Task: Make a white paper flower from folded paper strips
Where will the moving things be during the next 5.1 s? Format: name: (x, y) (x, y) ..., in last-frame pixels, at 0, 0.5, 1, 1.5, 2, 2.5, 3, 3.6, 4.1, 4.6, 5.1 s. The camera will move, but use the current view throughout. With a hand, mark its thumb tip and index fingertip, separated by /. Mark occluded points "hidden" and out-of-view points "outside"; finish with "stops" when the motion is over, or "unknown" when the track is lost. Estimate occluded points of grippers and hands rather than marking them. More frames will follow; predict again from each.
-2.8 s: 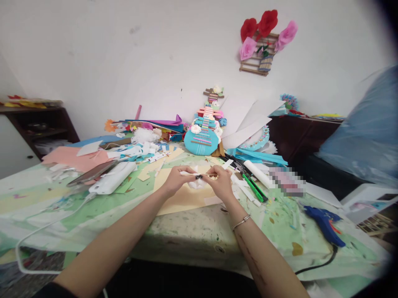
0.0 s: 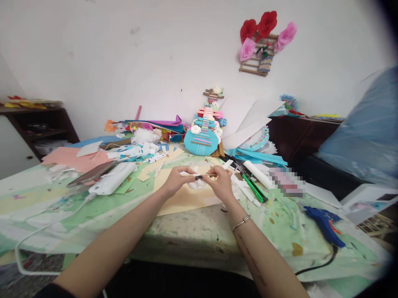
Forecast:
thin wooden stick: (208, 175) (208, 175) (208, 175) (208, 175) (208, 175) (210, 175) (218, 173) (211, 166) (205, 170) (213, 170) (213, 170)
right hand: (202, 174)/(209, 178) (202, 175)/(209, 178) (202, 174)/(209, 178) (202, 175)/(209, 178) (202, 175)/(208, 178) (206, 174)/(207, 176) (217, 167)/(216, 172) (207, 171)/(206, 176) (200, 179)/(202, 179) (209, 171)/(216, 181) (207, 173)/(215, 182)

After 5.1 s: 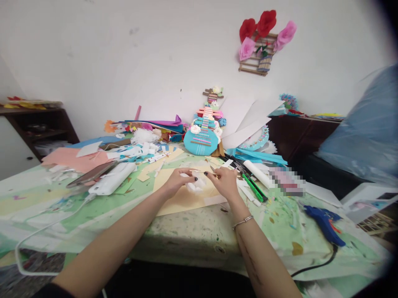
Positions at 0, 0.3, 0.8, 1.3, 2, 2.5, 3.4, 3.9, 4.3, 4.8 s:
left hand: (197, 179)/(200, 173) (198, 182)/(202, 172) (199, 175)/(202, 172) (198, 175)/(199, 177) (201, 178)/(199, 183) (201, 179)/(201, 183) (199, 178)/(201, 178) stops

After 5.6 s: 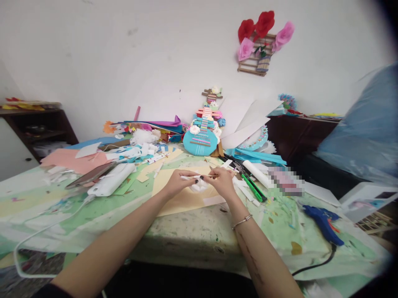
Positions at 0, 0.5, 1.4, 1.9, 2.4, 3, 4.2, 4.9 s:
thin wooden stick: (211, 169) (211, 169) (210, 170) (211, 173) (209, 172) (210, 173) (208, 173) (207, 176)
left hand: (198, 180)/(200, 176) (197, 177)/(199, 176) (198, 181)/(199, 177) (197, 181)/(197, 167) (197, 181)/(197, 169) (199, 183)/(198, 175) (199, 183)/(197, 181) (199, 184)/(197, 181)

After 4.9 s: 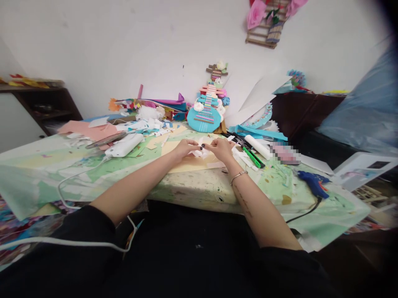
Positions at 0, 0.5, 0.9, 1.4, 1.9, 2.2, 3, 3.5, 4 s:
thin wooden stick: (211, 144) (211, 143) (211, 143) (210, 142) (211, 143) (210, 143) (210, 142) (210, 142) (218, 140)
right hand: (204, 142)/(212, 150) (204, 143)/(211, 149) (204, 142)/(211, 149) (204, 143)/(211, 149) (204, 143)/(211, 149) (204, 143)/(211, 149) (205, 142)/(211, 149) (205, 142)/(211, 149) (215, 138)/(220, 147)

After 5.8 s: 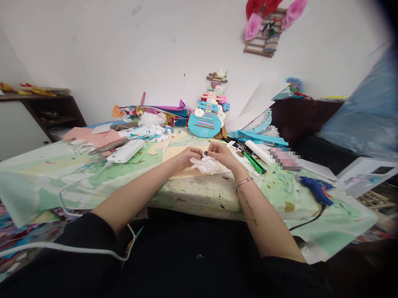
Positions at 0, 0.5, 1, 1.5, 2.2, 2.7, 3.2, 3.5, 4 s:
thin wooden stick: (211, 144) (211, 144) (207, 150) (204, 151) (203, 150) (203, 149) (203, 150) stops
right hand: (206, 153)/(210, 154) (205, 155)/(210, 156) (211, 144)/(211, 153) (209, 149)/(213, 156) (206, 153)/(205, 154) stops

